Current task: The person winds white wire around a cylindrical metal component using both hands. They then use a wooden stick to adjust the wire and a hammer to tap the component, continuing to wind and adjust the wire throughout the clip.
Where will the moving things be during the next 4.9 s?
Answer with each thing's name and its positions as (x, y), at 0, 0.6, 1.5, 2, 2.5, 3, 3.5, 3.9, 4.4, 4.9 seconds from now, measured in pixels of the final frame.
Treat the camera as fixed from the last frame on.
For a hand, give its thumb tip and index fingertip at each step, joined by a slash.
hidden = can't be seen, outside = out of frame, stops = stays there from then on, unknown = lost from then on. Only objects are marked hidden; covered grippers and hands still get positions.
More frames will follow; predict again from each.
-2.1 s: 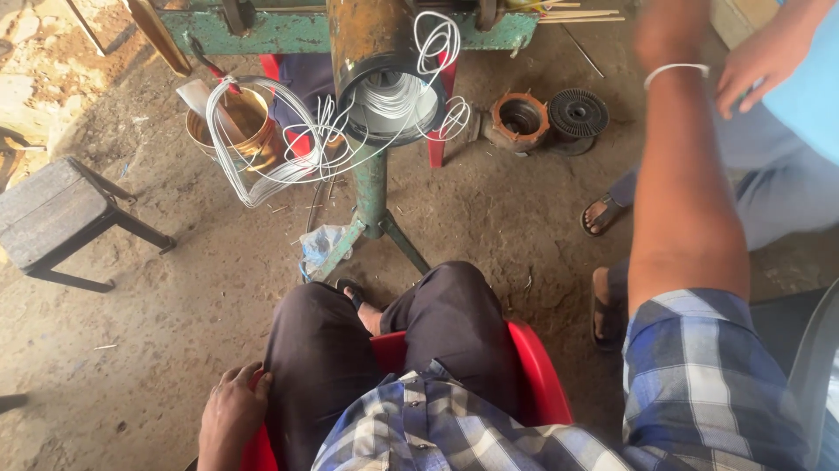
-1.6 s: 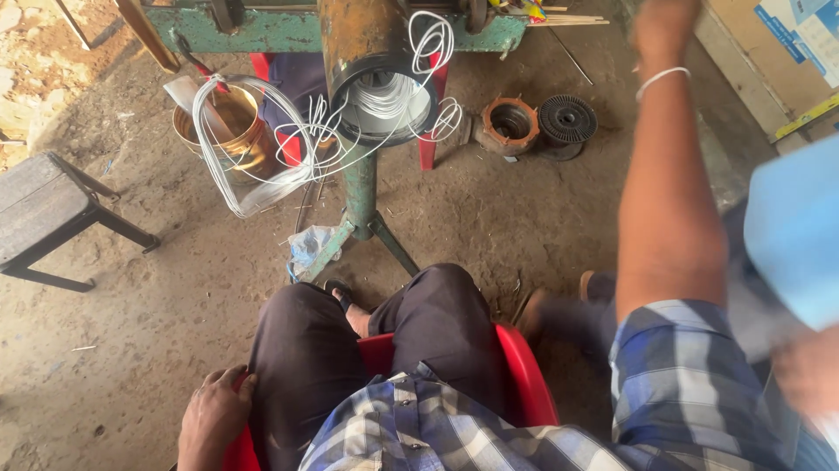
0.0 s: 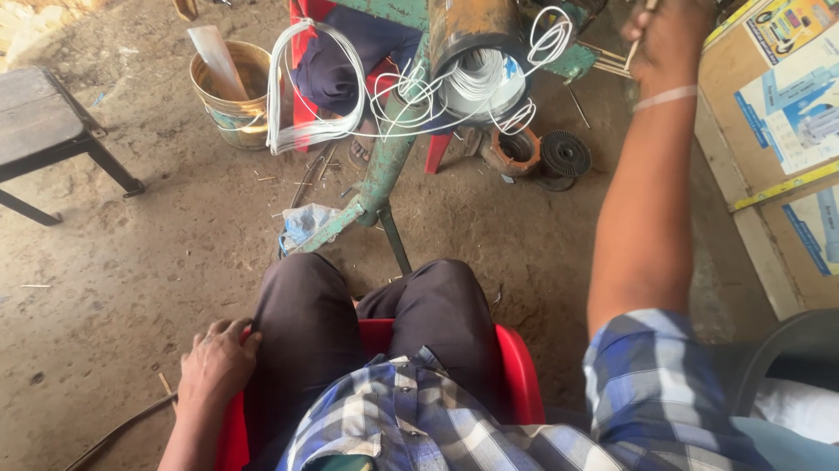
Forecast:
thin wooden stick: (638, 37) (537, 205) (596, 227) (536, 197) (563, 241) (564, 261) (573, 270) (565, 262) (562, 243) (557, 254)
rusty cylindrical motor stator with white wire: (477, 52) (477, 52) (477, 52) (477, 52) (477, 52) (477, 52) (489, 80) (479, 70) (484, 58) (477, 74)
left hand: (258, 338)/(246, 322) (416, 303)/(410, 278) (423, 275)/(428, 228) (494, 103)/(478, 64) (478, 101)/(472, 58) (470, 203)/(462, 189) (482, 130)/(496, 133) (479, 140)/(465, 102) (496, 128)/(483, 98) (482, 127)/(465, 89)
right hand: outside (487, 242)/(494, 227) (659, 145)/(645, 149) (603, 37)/(598, 46) (541, 165)/(560, 117) (501, 153)/(491, 91) (481, 146)/(509, 103) (486, 150)/(510, 131) (516, 111)/(524, 110) (493, 128)/(510, 78)

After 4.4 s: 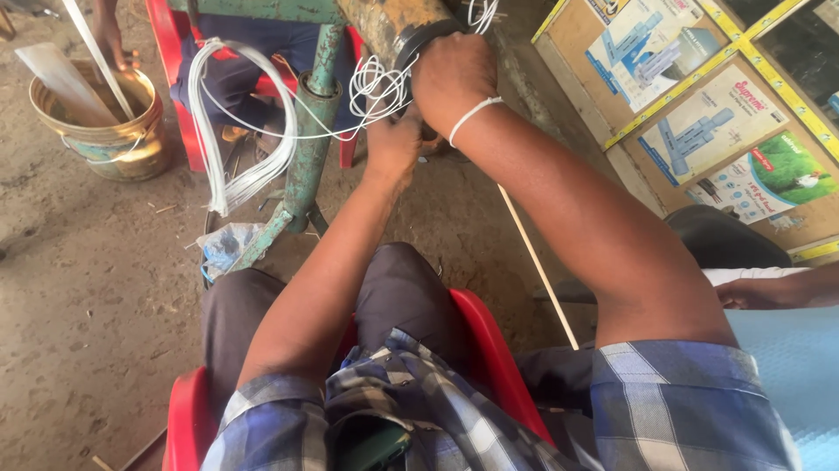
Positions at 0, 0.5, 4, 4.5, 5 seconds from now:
thin wooden stick: (502, 191) (503, 199) hidden hidden (440, 204)
rusty cylindrical motor stator with white wire: (404, 26) (403, 40) hidden hidden (386, 55)
left hand: (424, 95)/(404, 69) (412, 95)/(387, 61) unknown
right hand: (436, 77)/(442, 76) (423, 94)/(428, 45) unknown

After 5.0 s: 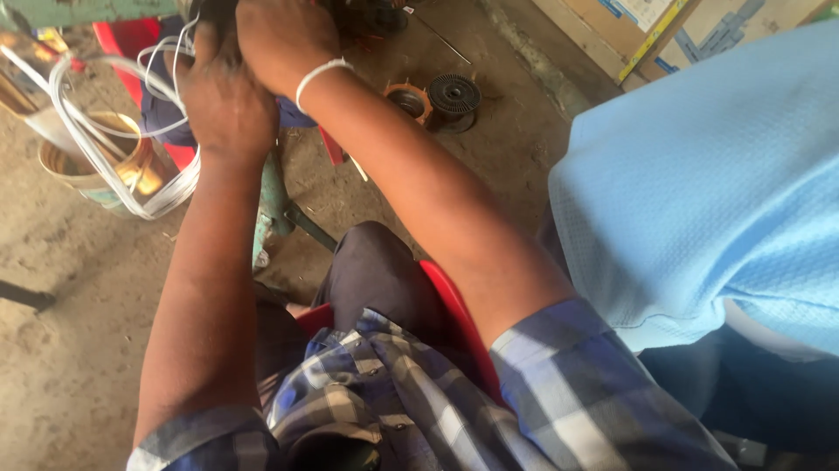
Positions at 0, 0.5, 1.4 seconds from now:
left hand: (267, 56)/(265, 37) (249, 67)/(245, 33) (263, 66)/(246, 37)
right hand: (249, 21)/(255, 26) (250, 19)/(258, 23) (253, 38)/(262, 47)

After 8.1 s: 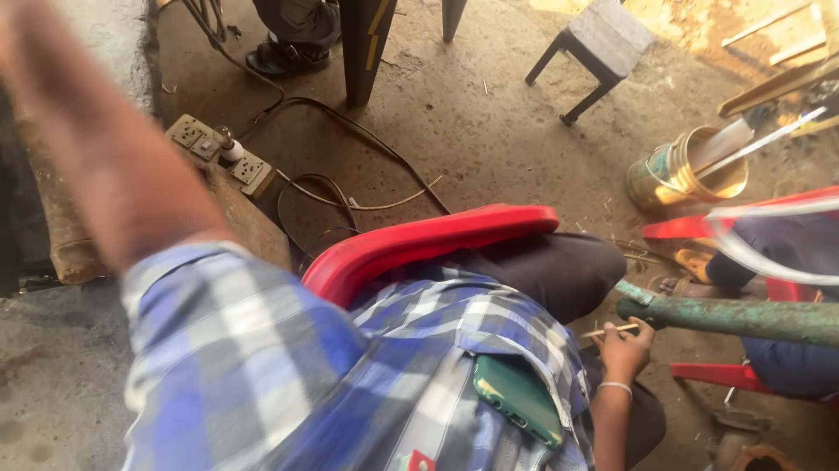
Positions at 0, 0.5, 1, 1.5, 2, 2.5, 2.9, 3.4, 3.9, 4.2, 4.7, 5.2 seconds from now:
right hand: (607, 321)/(634, 313) (574, 323)/(598, 316) (631, 309)/(663, 304) (648, 322)/(681, 314) outside outside outside outside outside (635, 470)/outside (634, 462)/outside (619, 455)/outside

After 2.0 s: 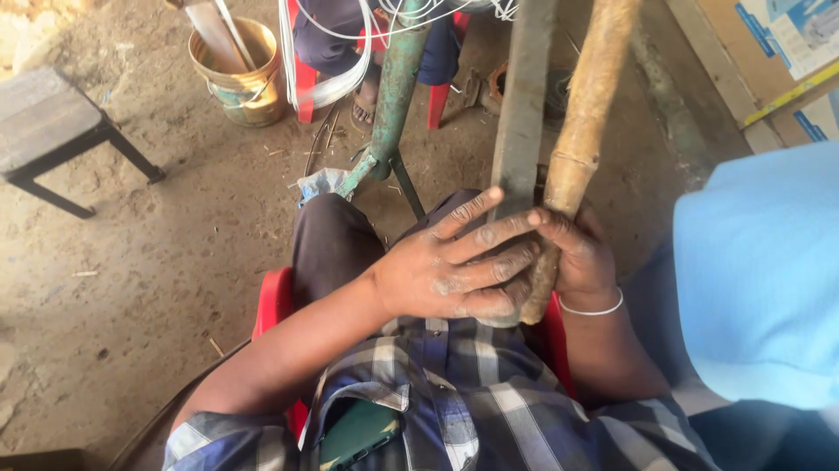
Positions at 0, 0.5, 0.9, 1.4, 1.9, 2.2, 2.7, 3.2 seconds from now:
flat grey metal bar: (520, 137) (501, 128) (516, 113) (544, 94) (538, 92) (539, 92) (537, 91) (542, 157)
wooden mallet with green band: (582, 137) (707, 179) (757, 185) (683, 297) (636, 281) (601, 317) (626, 345) (574, 272)
left hand: (491, 294)/(502, 287) (507, 274)/(518, 264) (508, 256)/(538, 240) (601, 204)/(610, 173) (598, 193)/(593, 164) (591, 186)/(589, 160) (584, 196)/(590, 159) (574, 178)/(571, 150)
right hand: (545, 215)/(532, 189) (623, 251)/(621, 203) (625, 293)/(626, 248) (557, 302)/(567, 298) (533, 311)/(554, 292) (526, 301)/(531, 302) (520, 303)/(545, 283) (511, 295)/(526, 291)

